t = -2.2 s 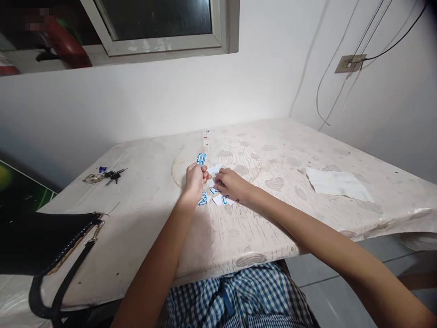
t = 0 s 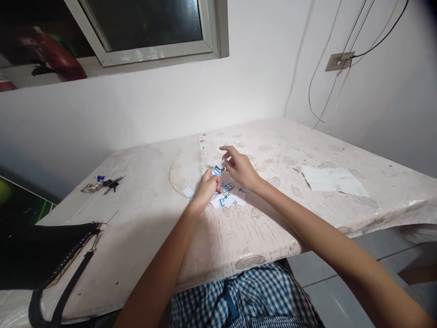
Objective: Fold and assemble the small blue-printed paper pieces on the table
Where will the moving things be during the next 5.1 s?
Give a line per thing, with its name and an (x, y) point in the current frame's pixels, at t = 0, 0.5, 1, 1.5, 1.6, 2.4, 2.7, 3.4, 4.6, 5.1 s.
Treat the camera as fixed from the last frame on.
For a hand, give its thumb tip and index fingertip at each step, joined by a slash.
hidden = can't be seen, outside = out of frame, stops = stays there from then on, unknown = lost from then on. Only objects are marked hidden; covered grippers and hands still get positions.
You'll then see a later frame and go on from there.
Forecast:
left hand: (220, 178)/(219, 176) (221, 177)/(221, 175) (219, 180)/(220, 175) (218, 176)/(218, 176) (219, 177)/(218, 177) (218, 175)/(217, 174) (215, 175)/(217, 176) (214, 167)/(213, 164) (211, 161)/(214, 161) (215, 163)/(216, 168)
right hand: (228, 163)/(219, 151) (226, 168)/(223, 173) (224, 170)/(219, 170) (226, 173)/(220, 180) (226, 174)/(220, 181) (220, 176)/(213, 170) (220, 179)/(214, 173) (216, 172)/(214, 167) (215, 171)/(211, 163) (215, 172)/(214, 163)

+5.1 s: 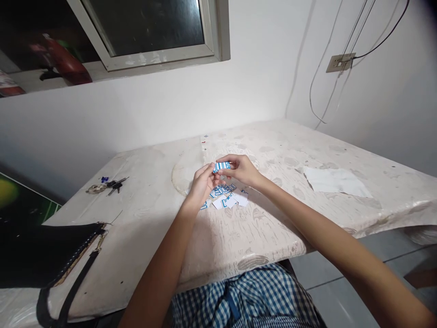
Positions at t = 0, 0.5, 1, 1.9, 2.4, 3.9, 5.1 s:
stack of blue-printed paper pieces: (222, 167) (222, 164) (223, 168) (225, 167) (222, 169) (224, 165) (204, 160)
left hand: (217, 164)/(218, 169) (222, 166)/(218, 161) (227, 174)/(222, 165) (222, 167)/(222, 167) (220, 171)/(221, 169) (225, 170)/(222, 170) (207, 163)/(206, 166)
right hand: (218, 173)/(216, 164) (224, 164)/(219, 161) (228, 169)/(221, 164) (229, 165)/(221, 164) (230, 170)/(219, 166) (226, 167)/(225, 154) (222, 181)/(225, 186)

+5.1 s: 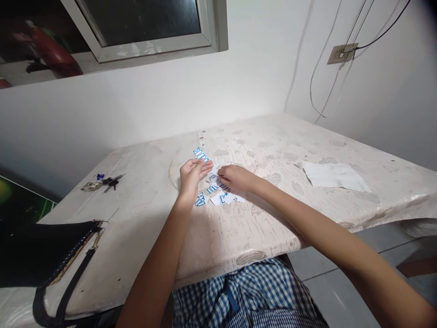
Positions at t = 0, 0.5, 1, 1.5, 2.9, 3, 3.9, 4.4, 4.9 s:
stack of blue-printed paper pieces: (201, 156) (199, 156) (205, 161) (213, 162) (202, 159) (203, 159) (214, 163) (214, 163) (209, 163)
small blue-printed paper piece: (216, 169) (218, 164) (221, 151) hidden hidden hidden hidden hidden hidden
left hand: (204, 159)/(203, 162) (202, 159)/(201, 161) (209, 164)/(208, 165) (216, 165)/(215, 164) (205, 161)/(204, 163) (205, 161)/(204, 163) (217, 169)/(218, 168) (215, 169)/(217, 167) (208, 164)/(209, 165)
right hand: (220, 177)/(222, 182) (223, 166)/(225, 172) (229, 154)/(224, 155) (223, 166)/(221, 168) (219, 186)/(220, 179) (218, 185)/(221, 181) (220, 166)/(216, 169) (219, 168)/(214, 172) (223, 166)/(214, 160)

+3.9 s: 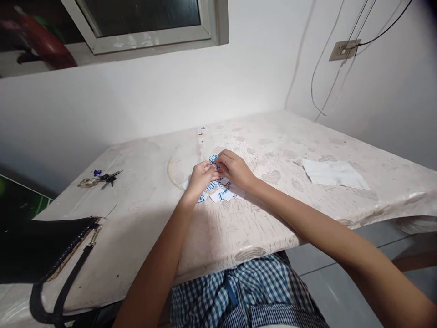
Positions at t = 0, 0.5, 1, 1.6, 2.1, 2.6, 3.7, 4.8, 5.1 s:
stack of blue-printed paper pieces: (213, 159) (213, 160) (207, 159) (202, 158) (201, 158) (201, 159) (205, 160) (201, 158) (201, 159)
left hand: (216, 166)/(217, 165) (214, 166)/(216, 164) (207, 161)/(208, 162) (203, 159)/(204, 162) (202, 159)/(204, 163) (200, 160)/(203, 163) (207, 160)/(206, 161) (201, 158)/(202, 160) (202, 159)/(202, 161)
right hand: (219, 163)/(215, 166) (219, 165)/(213, 169) (223, 163)/(213, 157) (228, 183)/(225, 183) (225, 179)/(229, 186) (229, 173)/(222, 178) (224, 169)/(222, 166) (230, 184)/(228, 180) (231, 183)/(232, 177)

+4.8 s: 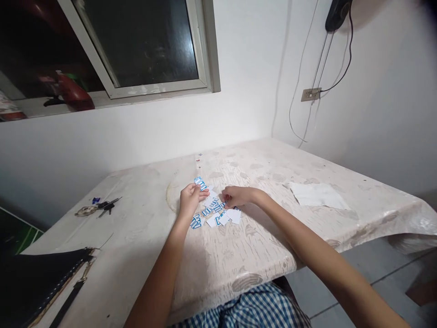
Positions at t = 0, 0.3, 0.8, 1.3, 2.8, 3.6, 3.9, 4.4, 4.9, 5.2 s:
stack of blue-printed paper pieces: (201, 184) (201, 185) (207, 187) (212, 185) (199, 185) (210, 188) (210, 188) (207, 187) (190, 184) (190, 183)
small blue-printed paper piece: (222, 202) (224, 203) (217, 184) hidden hidden hidden hidden hidden hidden hidden
left hand: (201, 184)/(201, 186) (202, 185)/(202, 187) (208, 189)/(208, 189) (214, 186)/(213, 190) (201, 187)/(203, 189) (214, 192)/(215, 193) (215, 191)/(216, 191) (210, 189)/(213, 190) (193, 186)/(193, 187) (192, 186)/(193, 187)
right hand: (227, 209)/(226, 204) (229, 207)/(229, 201) (220, 191)/(222, 185) (212, 192)/(218, 188) (223, 211)/(217, 206) (218, 193)/(212, 190) (218, 193)/(211, 188) (217, 197)/(209, 186) (209, 209)/(210, 203) (203, 209)/(208, 201)

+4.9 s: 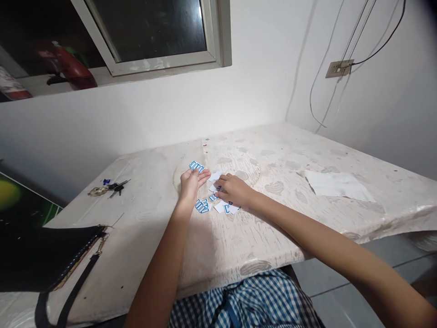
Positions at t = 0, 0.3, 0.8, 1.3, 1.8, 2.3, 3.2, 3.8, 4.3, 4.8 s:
stack of blue-printed paper pieces: (197, 168) (196, 167) (196, 168) (222, 178) (222, 178) (221, 176) (220, 172) (220, 175) (201, 165) (197, 166)
left hand: (199, 170)/(199, 171) (199, 170)/(199, 171) (200, 170)/(200, 172) (224, 181)/(225, 182) (227, 185)/(228, 182) (226, 183)/(228, 178) (217, 171)/(219, 172) (222, 172)/(220, 174) (201, 165)/(200, 166) (196, 165)/(196, 166)
right hand: (216, 194)/(217, 188) (209, 194)/(215, 186) (221, 170)/(220, 173) (228, 173)/(222, 175) (225, 177)/(221, 176) (224, 172)/(217, 165) (222, 170)/(214, 161) (224, 173)/(215, 168) (217, 181)/(214, 173) (216, 195)/(215, 191)

